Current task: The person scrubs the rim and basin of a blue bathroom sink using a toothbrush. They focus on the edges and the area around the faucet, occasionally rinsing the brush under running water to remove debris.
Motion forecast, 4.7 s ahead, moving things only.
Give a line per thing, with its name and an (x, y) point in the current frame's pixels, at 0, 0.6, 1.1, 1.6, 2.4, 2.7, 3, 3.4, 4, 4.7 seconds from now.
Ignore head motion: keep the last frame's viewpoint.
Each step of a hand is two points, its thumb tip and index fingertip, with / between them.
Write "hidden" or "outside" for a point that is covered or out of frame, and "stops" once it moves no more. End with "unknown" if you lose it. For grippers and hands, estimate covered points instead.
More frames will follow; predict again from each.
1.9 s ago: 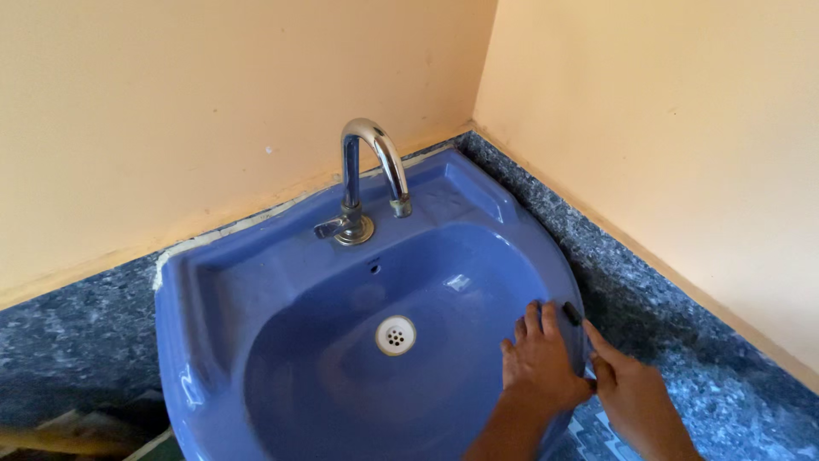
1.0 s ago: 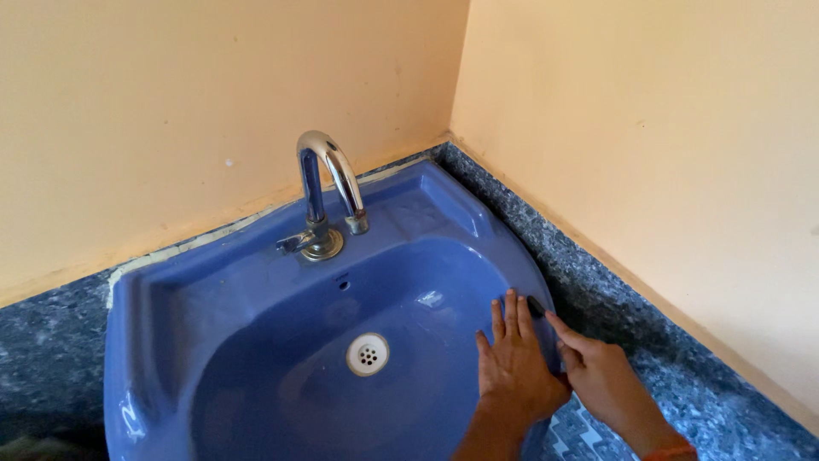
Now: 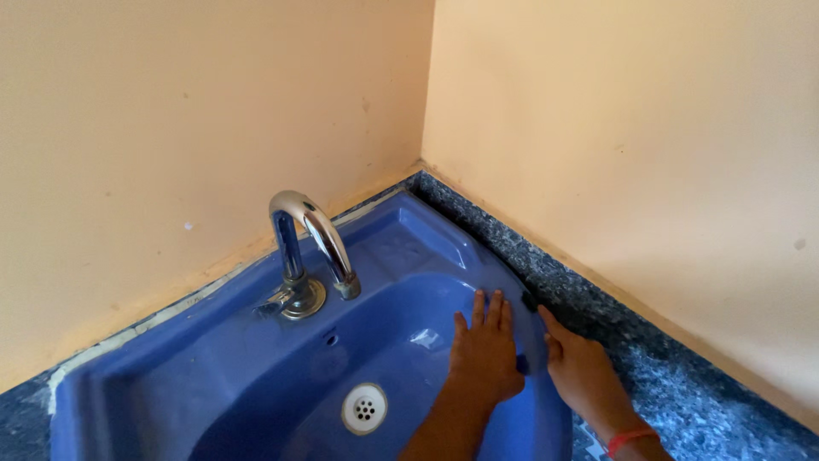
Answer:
green and black toothbrush: (541, 314) (523, 288) (520, 282) (496, 284) (493, 267) (483, 258) (476, 253) (471, 241) (475, 255) (498, 251)
left hand: (515, 369)/(500, 302) (505, 352)/(508, 293) (485, 323)/(479, 271) (468, 321)/(473, 275) (467, 309)/(463, 244) (470, 322)/(457, 250) (469, 322)/(454, 249) (466, 321)/(453, 249) (446, 294)/(443, 227) (434, 288)/(436, 220)
right hand: (550, 338)/(543, 309) (532, 305)/(522, 278) (530, 306)/(522, 282) (516, 310)/(497, 277) (505, 302)/(499, 265) (494, 290)/(486, 257) (489, 286)/(480, 252) (482, 266)/(473, 239) (486, 274)/(476, 251) (499, 266)/(491, 240)

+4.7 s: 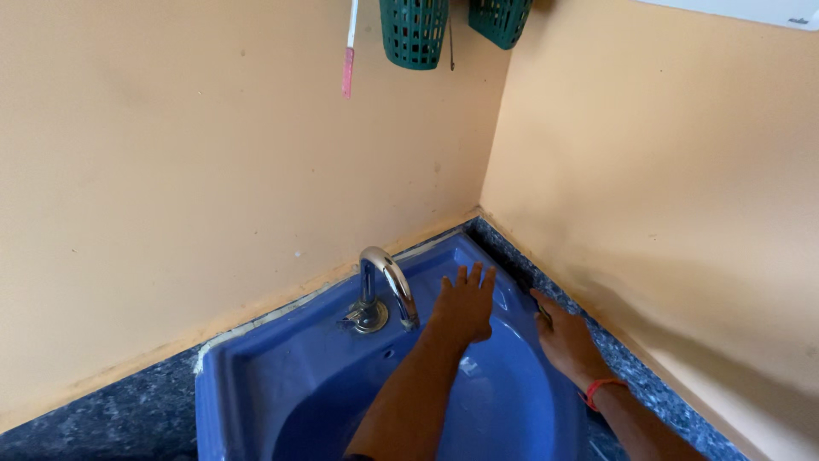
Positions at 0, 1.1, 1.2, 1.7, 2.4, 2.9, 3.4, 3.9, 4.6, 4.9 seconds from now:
green and black toothbrush: (539, 302) (502, 286) (499, 285) (505, 266) (485, 247) (483, 250) (489, 257) (511, 276) (537, 307) (540, 324)
left hand: (480, 324)/(489, 267) (475, 282)/(461, 261) (479, 287)/(465, 264) (475, 294)/(466, 254) (472, 282)/(461, 243) (472, 280)/(463, 242) (479, 280)/(471, 243) (499, 291)/(487, 247) (508, 322)/(500, 275) (512, 340)/(506, 294)
right hand: (538, 315)/(534, 291) (518, 309)/(503, 284) (515, 306)/(499, 280) (511, 280)/(503, 260) (490, 254)/(481, 240) (490, 258)/(482, 251) (499, 269)/(491, 261) (518, 281)/(509, 271) (540, 315)/(534, 299) (546, 340)/(539, 318)

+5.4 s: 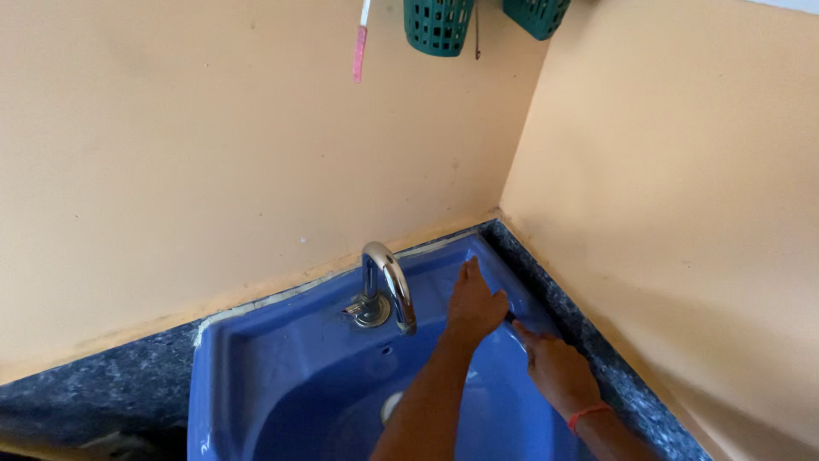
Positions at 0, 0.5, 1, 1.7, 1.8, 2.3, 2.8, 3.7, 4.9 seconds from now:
green and black toothbrush: (517, 328) (487, 295) hidden hidden hidden (486, 282) (463, 299) (416, 334) (376, 355)
left hand: (501, 293)/(468, 257) (438, 236)/(447, 247) (483, 262)/(469, 257) (446, 285)/(443, 263) (449, 284)/(446, 264) (450, 281)/(444, 266) (475, 319)/(478, 303) (377, 369)/(364, 328) (333, 371)/(330, 352)
right hand: (531, 348)/(515, 324) (494, 311)/(488, 295) (466, 304)/(465, 285) (421, 333)/(424, 311) (431, 323)/(439, 305) (488, 299)/(487, 280) (485, 306)/(490, 306) (416, 345)/(418, 334) (380, 370)/(386, 365)

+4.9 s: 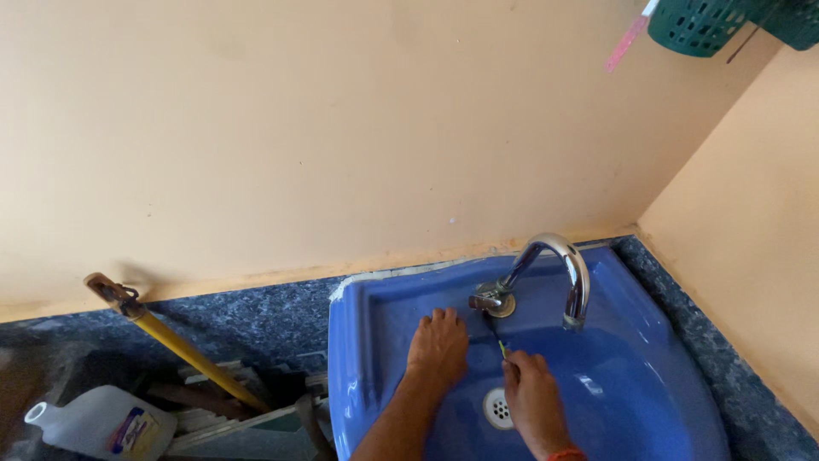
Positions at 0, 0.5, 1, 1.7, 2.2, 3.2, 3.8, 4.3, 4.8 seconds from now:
green and black toothbrush: (502, 346) (468, 322) (434, 343) (521, 338) (537, 316) (603, 307) (534, 337) (525, 339) (489, 334)
left hand: (456, 351)/(453, 332) (433, 349)/(425, 340) (407, 345)/(396, 309) (485, 355)/(476, 316) (513, 355)/(502, 316) (561, 340)/(556, 307) (532, 347)/(515, 320) (499, 367)/(481, 324) (462, 370)/(446, 320)
right hand: (505, 362)/(509, 359) (470, 334)/(471, 333) (439, 351)/(442, 349) (535, 351)/(530, 343) (557, 335)/(554, 333) (607, 315)/(609, 316) (542, 359)/(534, 343) (529, 355)/(528, 346) (494, 347)/(494, 340)

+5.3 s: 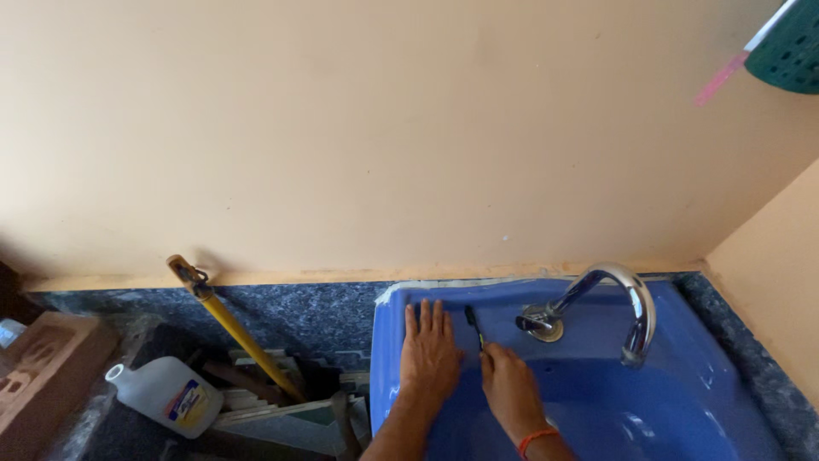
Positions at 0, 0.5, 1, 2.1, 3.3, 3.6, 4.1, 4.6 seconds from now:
green and black toothbrush: (481, 341) (479, 342) (479, 342) (492, 343) (498, 345) (481, 367) (471, 348) (471, 344)
left hand: (462, 354)/(443, 311) (445, 350)/(425, 307) (446, 350)/(424, 306) (442, 345)/(407, 300) (440, 338)/(403, 300) (440, 343)/(405, 304) stops
right hand: (485, 355)/(487, 352) (482, 354)/(487, 348) (480, 354)/(485, 344) (491, 359)/(494, 336) (500, 362)/(498, 343) (483, 381)/(477, 358) (478, 364)/(470, 344) (472, 361)/(469, 338)

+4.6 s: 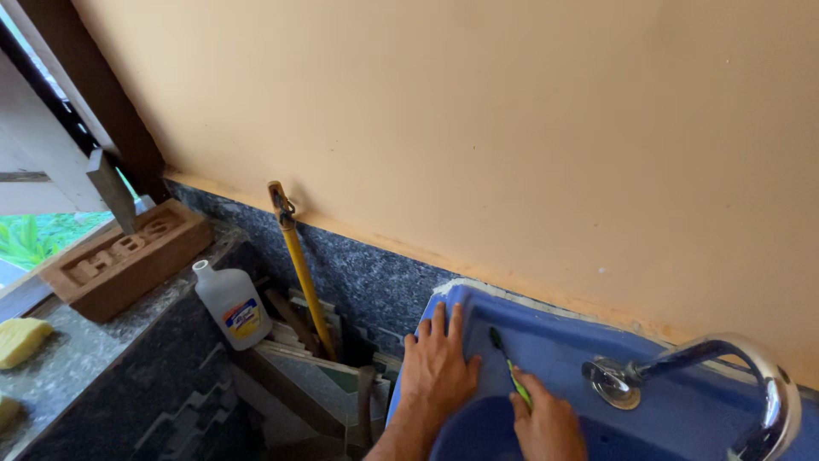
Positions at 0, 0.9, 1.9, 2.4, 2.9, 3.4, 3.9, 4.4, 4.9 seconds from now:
green and black toothbrush: (516, 375) (546, 372) (500, 313) (485, 308) (475, 326) (458, 354) (475, 342) (478, 292) (449, 294)
left hand: (477, 361)/(452, 303) (476, 363)/(451, 304) (478, 362)/(448, 303) (485, 391)/(437, 307) (453, 433)/(418, 328) (430, 420)/(419, 331) (450, 394)/(429, 327) (465, 341)/(430, 307) (479, 375)/(429, 311)
right hand: (511, 394)/(515, 368) (540, 391)/(549, 371) (501, 327)/(501, 311) (496, 319)/(488, 307) (484, 337)/(476, 325) (467, 370)/(460, 355) (488, 357)/(473, 340) (494, 299)/(495, 300) (467, 293)/(467, 294)

